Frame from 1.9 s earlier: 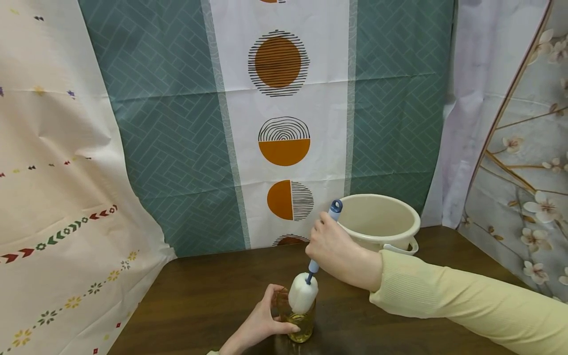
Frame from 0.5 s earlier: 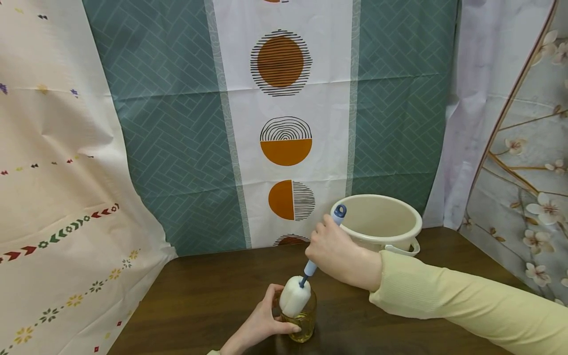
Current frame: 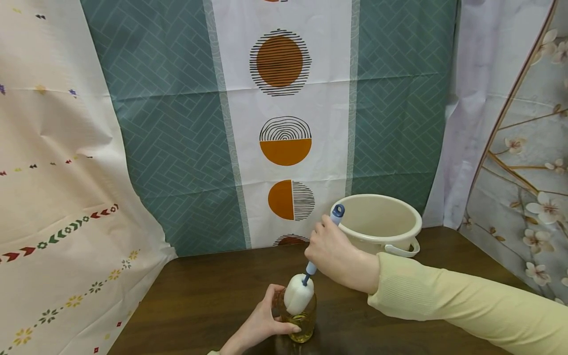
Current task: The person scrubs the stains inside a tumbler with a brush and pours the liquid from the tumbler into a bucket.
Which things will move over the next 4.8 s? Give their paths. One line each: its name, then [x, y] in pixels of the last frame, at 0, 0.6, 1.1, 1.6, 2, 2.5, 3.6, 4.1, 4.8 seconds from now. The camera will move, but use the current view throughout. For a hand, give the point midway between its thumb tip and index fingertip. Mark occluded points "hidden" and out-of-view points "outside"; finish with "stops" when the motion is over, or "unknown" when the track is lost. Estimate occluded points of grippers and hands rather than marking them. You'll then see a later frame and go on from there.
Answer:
blue-handled sponge brush: [312, 266] [316, 268] [315, 272] [311, 276] [310, 280] [310, 284] [310, 285] [310, 281] [309, 278]
right hand: [320, 254] [323, 253] [321, 256] [317, 260] [315, 266] [315, 271] [316, 272] [317, 268] [316, 265]

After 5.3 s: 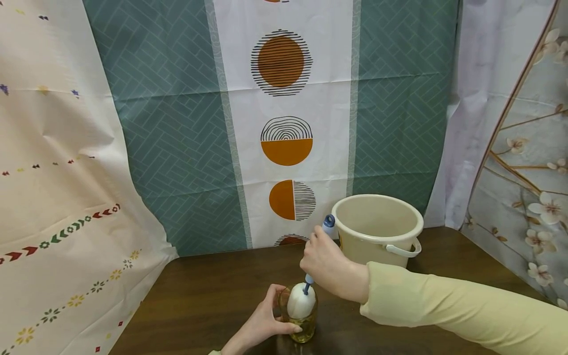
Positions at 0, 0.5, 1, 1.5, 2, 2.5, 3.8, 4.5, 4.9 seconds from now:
blue-handled sponge brush: [311, 276] [311, 274] [312, 271] [313, 269] [315, 268] stops
right hand: [315, 265] [314, 263] [315, 255] [320, 253] [324, 252] [332, 254] [330, 255] stops

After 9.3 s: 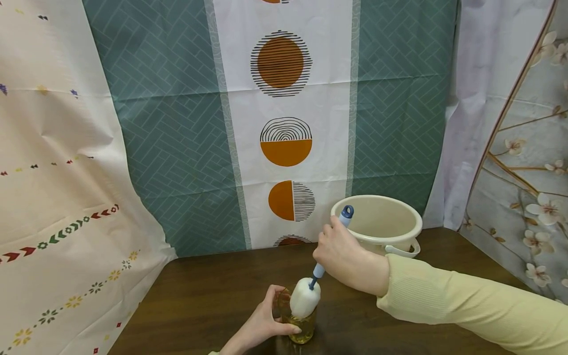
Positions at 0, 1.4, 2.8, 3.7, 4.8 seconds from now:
blue-handled sponge brush: [319, 269] [313, 272] [313, 279] [312, 284] [310, 285]
right hand: [328, 254] [323, 260] [320, 268] [318, 272] [316, 272]

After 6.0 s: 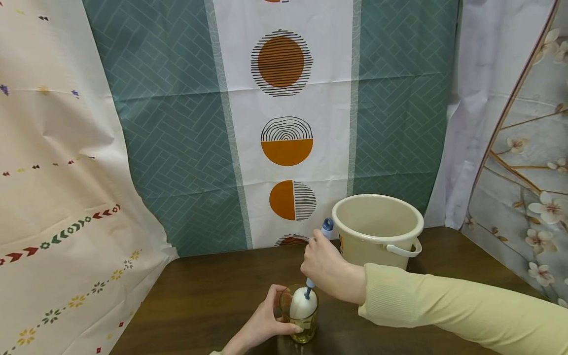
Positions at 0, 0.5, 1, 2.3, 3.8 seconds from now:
right hand: [317, 270] [317, 265] [319, 260] [320, 259] [324, 255]

